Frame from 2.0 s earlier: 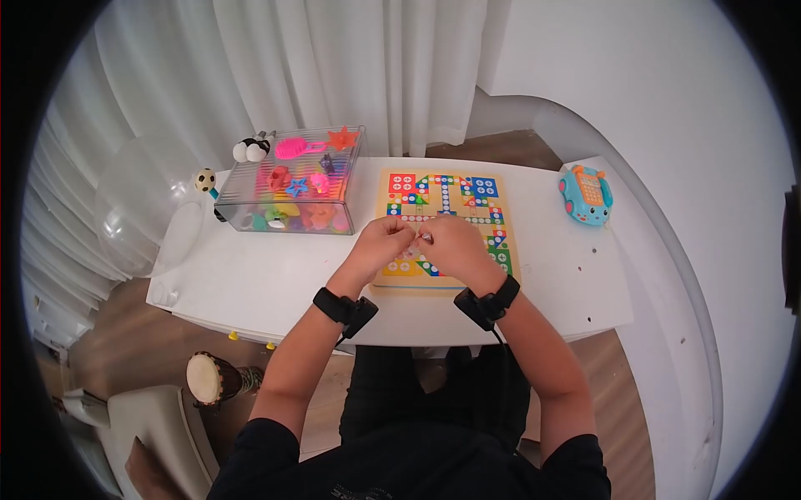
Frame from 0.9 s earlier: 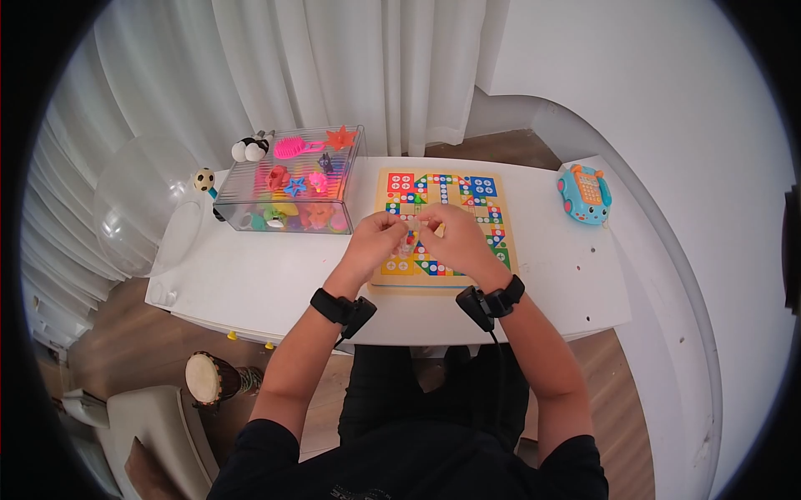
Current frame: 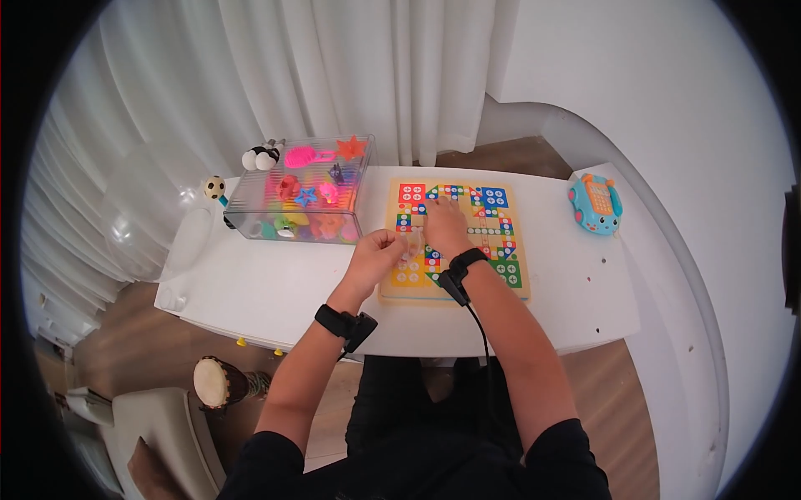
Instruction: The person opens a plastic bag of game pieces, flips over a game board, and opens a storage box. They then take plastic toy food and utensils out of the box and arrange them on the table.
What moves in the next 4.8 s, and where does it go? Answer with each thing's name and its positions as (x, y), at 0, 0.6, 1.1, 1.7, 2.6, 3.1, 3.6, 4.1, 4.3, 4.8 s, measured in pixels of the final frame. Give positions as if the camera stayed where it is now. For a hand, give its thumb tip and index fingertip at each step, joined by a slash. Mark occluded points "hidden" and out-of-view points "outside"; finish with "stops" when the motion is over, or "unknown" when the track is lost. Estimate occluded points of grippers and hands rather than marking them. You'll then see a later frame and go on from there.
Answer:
clear plastic bag of game pieces: (412, 247) (412, 249) (416, 249) (426, 252) (429, 255) (431, 260) (434, 252) (485, 238) (547, 233) (550, 256)
left hand: (406, 240)/(407, 246) (406, 233)/(408, 242) (412, 229)/(413, 238) (415, 243)/(415, 245) (424, 242)/(426, 244) (428, 243)/(428, 248) (419, 232)/(419, 239) (424, 228)/(426, 229) (394, 239)/(390, 233) (398, 253)/(389, 246)
right hand: (428, 220)/(430, 208) (416, 242)/(415, 237) (427, 238)/(423, 231) (434, 242)/(440, 240) (437, 247)/(439, 242) (437, 250)/(440, 246) (451, 245)/(454, 246) (503, 224)/(500, 225) (560, 224)/(557, 226) (557, 245)/(569, 236)

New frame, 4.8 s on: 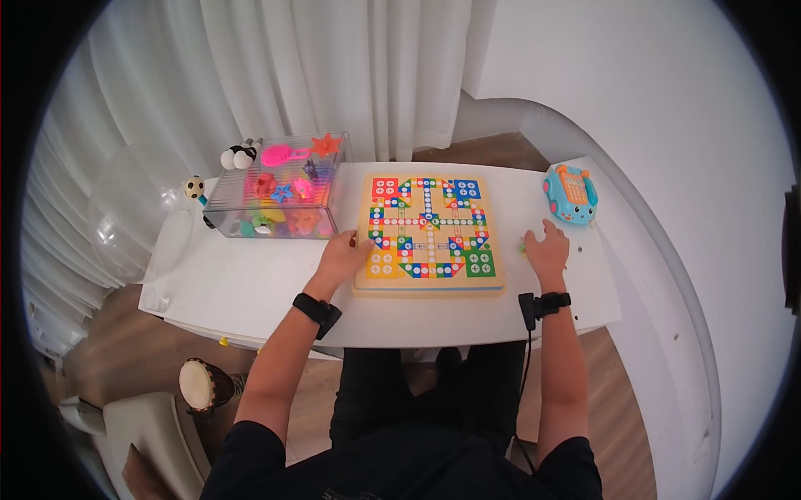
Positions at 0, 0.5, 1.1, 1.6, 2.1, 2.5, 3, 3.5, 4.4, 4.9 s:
clear plastic bag of game pieces: (523, 245) (530, 247) (530, 247) (530, 247) (530, 247) (530, 247) (530, 247) (529, 245) (529, 241) (473, 246)
colorful ludo game board: (429, 227) (428, 226) (427, 227) (435, 206) (431, 215) (428, 224) stops
left hand: (371, 245)/(363, 239) (368, 241)/(365, 233) (366, 237)/(358, 231) (376, 197)/(383, 196) (366, 216)/(372, 215) (369, 235)/(360, 233) (367, 235)/(357, 233) (367, 235)/(355, 233) (381, 231)/(370, 216) (455, 233)/(456, 219)
right hand: (531, 234)/(543, 225) (483, 244)/(496, 240) (482, 248)/(496, 242) (491, 239)/(502, 234) (489, 243)/(494, 240) (487, 246)/(498, 242) (486, 247)/(499, 242) (503, 248)/(512, 242) (529, 246)/(532, 248) (494, 231)/(493, 235)

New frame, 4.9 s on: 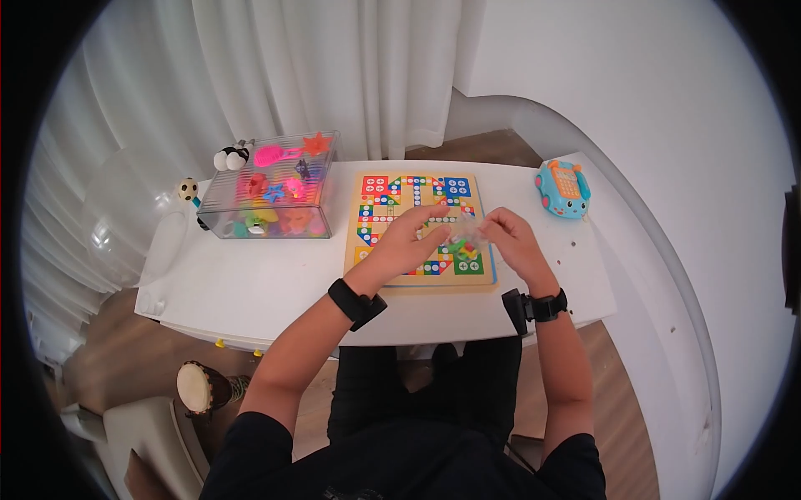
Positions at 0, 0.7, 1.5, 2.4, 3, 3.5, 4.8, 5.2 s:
clear plastic bag of game pieces: (464, 240) (439, 253) (433, 241) (431, 251) (436, 247) (433, 250) (409, 232) (428, 252)
left hand: (446, 229)/(447, 214) (441, 232)/(443, 233) (423, 218)/(426, 224) (433, 235)/(435, 233) (420, 224)/(424, 227) (422, 227)/(423, 229) (393, 208)/(396, 214) (412, 225)/(415, 230)
right hand: (485, 226)/(484, 230) (452, 234)/(453, 233) (454, 233)/(455, 235) (449, 233)/(449, 234) (456, 229)/(453, 232) (454, 234)/(450, 236) (463, 237)/(463, 237) (436, 238)/(429, 239)

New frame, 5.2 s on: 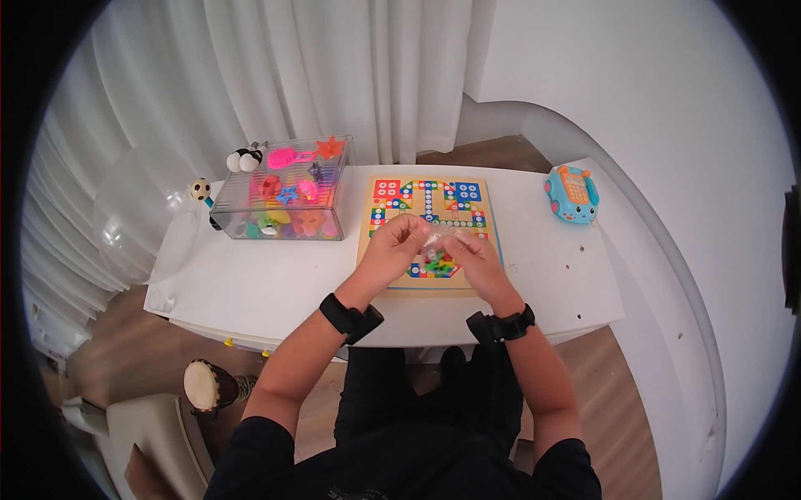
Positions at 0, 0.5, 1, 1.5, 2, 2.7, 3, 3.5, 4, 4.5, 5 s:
clear plastic bag of game pieces: (441, 254) (493, 260) (495, 257) (498, 258) (501, 257) (526, 234) (467, 225) (469, 208) (471, 192) hidden hidden
colorful ludo game board: (429, 227) (428, 227) (427, 228) (421, 226) (423, 221) (417, 162) (380, 123) (363, 136) (363, 136) hidden hidden
blue-edged Chinese chess board: hidden hidden hidden hidden hidden hidden hidden hidden hidden (463, 153) (475, 187)
left hand: (425, 228)/(427, 233) (373, 243)/(356, 236) (373, 236)/(372, 241) (374, 230)/(376, 231) (373, 227)/(374, 222) (359, 171)/(368, 169) (313, 144)/(325, 141) (302, 161)/(311, 154) (304, 156)/(309, 149) (401, 226)/(423, 187) (390, 188)/(361, 156)
right hand: (448, 241)/(441, 242) (502, 249)/(492, 254) (503, 248)/(493, 254) (504, 245)/(498, 252) (504, 247)/(496, 249) (536, 216)/(531, 221) (478, 211)/(473, 214) (441, 202)/(443, 192) (474, 186)/(478, 177) (431, 179)/(439, 164) (544, 203)/(532, 176)

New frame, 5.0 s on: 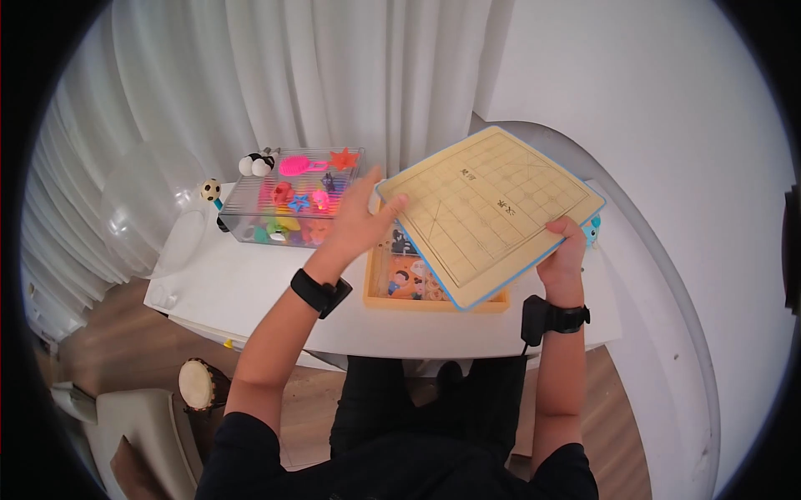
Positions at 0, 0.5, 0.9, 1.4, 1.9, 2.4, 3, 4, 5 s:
blue-edged Chinese chess board: (487, 206) (466, 233) (446, 215) (440, 236) (439, 246) (440, 248) (440, 247) (441, 248) (448, 240)
left hand: (406, 204)/(379, 170) (395, 220)/(409, 222) (390, 214)/(399, 213) (393, 235)/(400, 235) (395, 254)/(376, 251) (396, 258)/(371, 242) (381, 244)/(364, 263) (385, 255)/(393, 258) (396, 240)/(400, 243)
right hand: (551, 223)/(541, 197) (546, 225)/(524, 210) (518, 240)/(509, 253) (501, 265)/(504, 275) (499, 268)/(506, 273) (498, 273)/(509, 277) (504, 257)/(506, 272) (492, 264)/(488, 273) (494, 262)/(487, 268)

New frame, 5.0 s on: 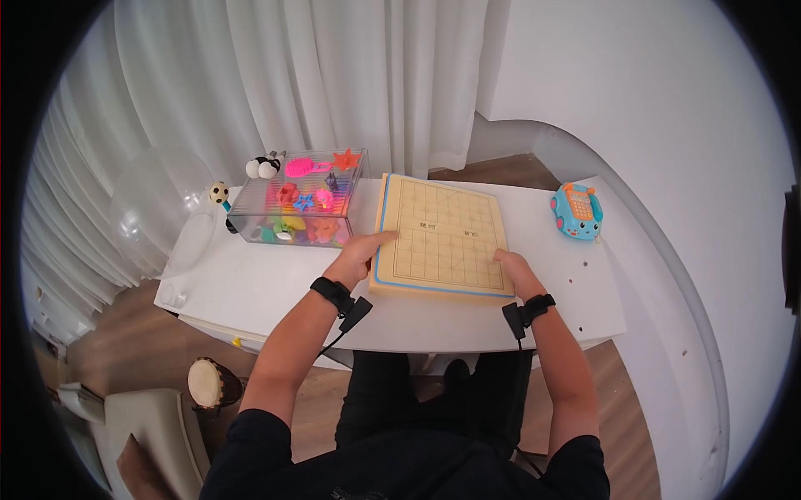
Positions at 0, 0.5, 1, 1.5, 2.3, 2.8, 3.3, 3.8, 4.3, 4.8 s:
blue-edged Chinese chess board: (447, 234) (445, 236) (440, 192) (299, 138) (246, 166) (265, 162) (290, 162) (302, 165) (280, 179) (267, 214)
wooden game box tray: (443, 244) (442, 246) (435, 203) (305, 155) (257, 180) (274, 177) (300, 177) (310, 181) (289, 193) (274, 227)
clear storage box of toys: (300, 200) (300, 200) (300, 200) (309, 205) (324, 212) (370, 208) (419, 206) (442, 207) stops
left hand: (395, 234)/(400, 237) (404, 239)/(409, 240) (381, 207)/(389, 196) (230, 191)/(251, 174) (191, 225)/(204, 210) (202, 217)/(219, 202) (220, 211)/(238, 196) (235, 208)/(251, 194) (227, 215)/(238, 203) (223, 240)/(233, 234)
right hand: (493, 255)/(487, 261) (493, 254)/(501, 262) (529, 220)/(513, 220) (374, 201)/(381, 190) (366, 193)/(376, 199) (423, 191)/(430, 199) (487, 196)/(490, 203) (514, 202)/(515, 211) (522, 205)/(528, 214) (521, 204)/(525, 210)

